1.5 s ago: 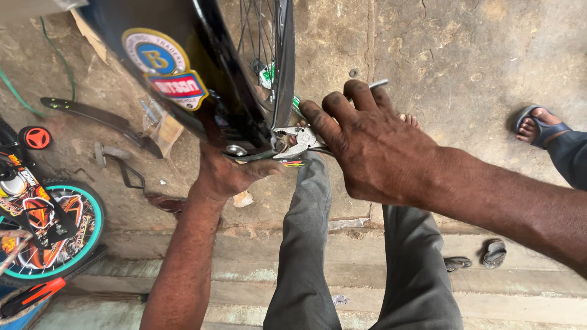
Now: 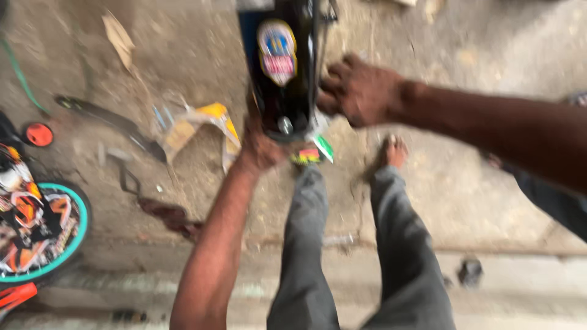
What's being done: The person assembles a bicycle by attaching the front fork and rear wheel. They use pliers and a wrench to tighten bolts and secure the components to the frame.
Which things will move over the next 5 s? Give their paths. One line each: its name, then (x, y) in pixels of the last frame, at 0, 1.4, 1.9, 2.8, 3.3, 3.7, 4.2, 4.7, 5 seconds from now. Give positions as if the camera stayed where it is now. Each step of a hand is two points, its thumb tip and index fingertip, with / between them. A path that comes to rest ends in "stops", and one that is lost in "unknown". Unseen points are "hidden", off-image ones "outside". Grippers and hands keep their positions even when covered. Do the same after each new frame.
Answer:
metal pliers: (321, 117) (334, 115) (373, 130) (320, 131) (314, 133) (318, 124) (311, 215) (174, 133) (212, 100)
black bicycle with wrapped frame: (283, 60) (277, 68) (278, 59) (253, 43) (256, 45) (287, 27) (275, 45) (263, 50) (246, 51)
left hand: (316, 153)/(257, 70) (259, 127)/(275, 125) (268, 125)/(219, 75) (288, 148)/(223, 103) (289, 142)/(238, 97) (296, 128)/(250, 81) (277, 213)/(288, 189) (111, 117)/(127, 96) (146, 57)/(183, 41)
right hand: (342, 109)/(337, 103) (314, 116)/(311, 117) (358, 150)/(350, 138) (344, 142)/(320, 102) (342, 135)/(314, 105) (340, 130)/(326, 98) (325, 220)/(304, 216) (355, 70)/(327, 55) (344, 65)/(315, 50)

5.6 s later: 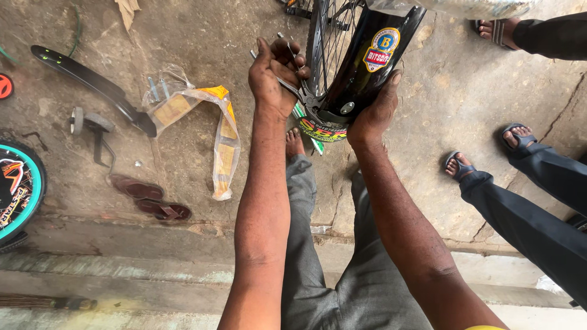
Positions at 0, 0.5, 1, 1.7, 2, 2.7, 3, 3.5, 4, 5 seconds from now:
metal pliers: (296, 87) (297, 89) (261, 115) hidden hidden hidden hidden hidden hidden hidden
black bicycle with wrapped frame: (365, 53) (363, 57) outside outside outside hidden hidden hidden hidden outside
left hand: (258, 39)/(286, 42) (259, 37)/(288, 38) (209, 95)/(227, 79) outside (556, 216)/(514, 191) outside (453, 13)/outside (405, 21)/(375, 1) outside outside
right hand: (401, 77)/(375, 60) (400, 77)/(374, 60) (402, 111)/(397, 95) (541, 204)/(525, 200) outside unknown

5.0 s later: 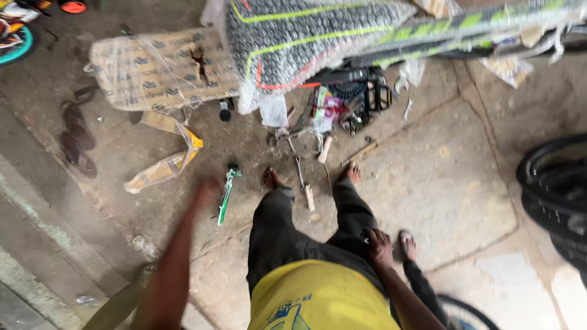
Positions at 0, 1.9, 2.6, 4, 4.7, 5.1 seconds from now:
metal pliers: (371, 238) (296, 154) (265, 134) hidden hidden hidden
black bicycle with wrapped frame: (321, 50) hidden (230, 81) (283, 65) stops
right hand: (360, 238)/(361, 226) (321, 144)/(321, 144) (310, 135)/(310, 124) (291, 99)/(290, 98) (279, 104)/(289, 108) (286, 106)/(284, 108)

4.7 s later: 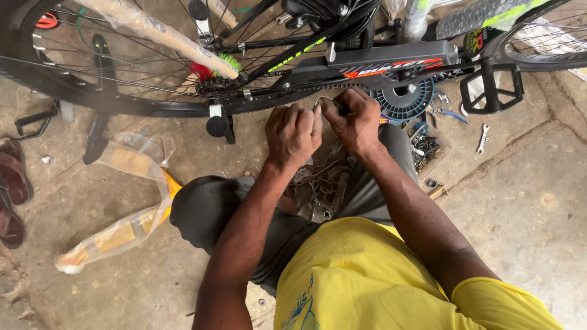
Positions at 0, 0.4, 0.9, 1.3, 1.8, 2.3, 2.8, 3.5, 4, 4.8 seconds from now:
small metal strip bracket: (323, 99) (331, 111) (331, 91) (331, 56) hidden hidden hidden hidden hidden hidden
left hand: (319, 108)/(307, 123) (318, 110)/(310, 118) (316, 93)/(317, 92) (313, 56)/(297, 40) (335, 42)/(318, 31) (339, 41)/(328, 35) (333, 44)/(321, 28) (330, 61)/(330, 42) (324, 48)/(324, 61) (322, 62)/(327, 56)
right hand: (325, 100)/(342, 108) (336, 106)/(330, 113) (350, 76)/(337, 79) (366, 38)/(357, 33) (358, 30)/(350, 24) (360, 31)/(353, 28) (344, 29)/(347, 27) (352, 33)/(347, 32) (345, 27)/(345, 37) (345, 32)/(343, 36)

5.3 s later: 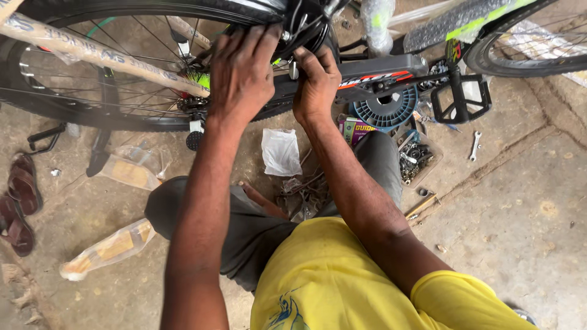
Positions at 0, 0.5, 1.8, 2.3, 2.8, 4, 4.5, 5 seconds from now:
right hand: (302, 52)/(305, 47) (300, 57)/(301, 45) (302, 98)/(311, 92) (301, 216)/(305, 211) (287, 198)/(292, 199) (249, 114)/(246, 106) (257, 108)/(257, 99) (255, 109)/(249, 104)

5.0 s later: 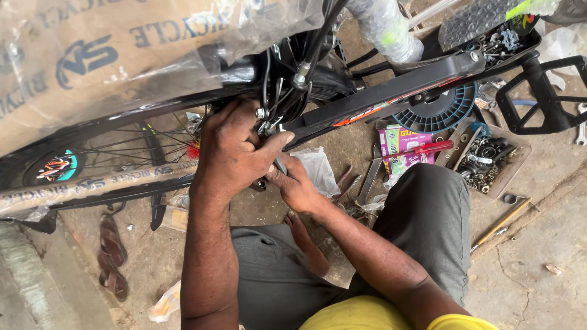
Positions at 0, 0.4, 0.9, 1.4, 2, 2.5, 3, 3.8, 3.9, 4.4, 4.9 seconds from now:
metal pliers: (278, 161) (280, 160) (282, 157) (279, 163) (279, 160) (284, 157) (282, 167) (300, 160) (304, 155) (297, 155) (277, 160)
left hand: (289, 136)/(269, 107) (285, 127)/(269, 108) (287, 124)/(270, 108) (288, 139)/(268, 109) (287, 131)/(270, 113) (290, 121)/(273, 114) (271, 139)/(271, 115) (295, 153)/(277, 109) (297, 154)/(278, 108) (293, 153)/(278, 106) (290, 149)/(278, 107)
right hand: (265, 169)/(259, 161) (268, 171)/(268, 161) (269, 163)/(267, 154) (265, 170)/(260, 168) (262, 170)/(260, 167) (267, 164)/(264, 161) (266, 180)/(260, 169) (301, 188)/(286, 172) (305, 184)/(291, 171) (289, 183)/(277, 172) (269, 174)/(252, 167)

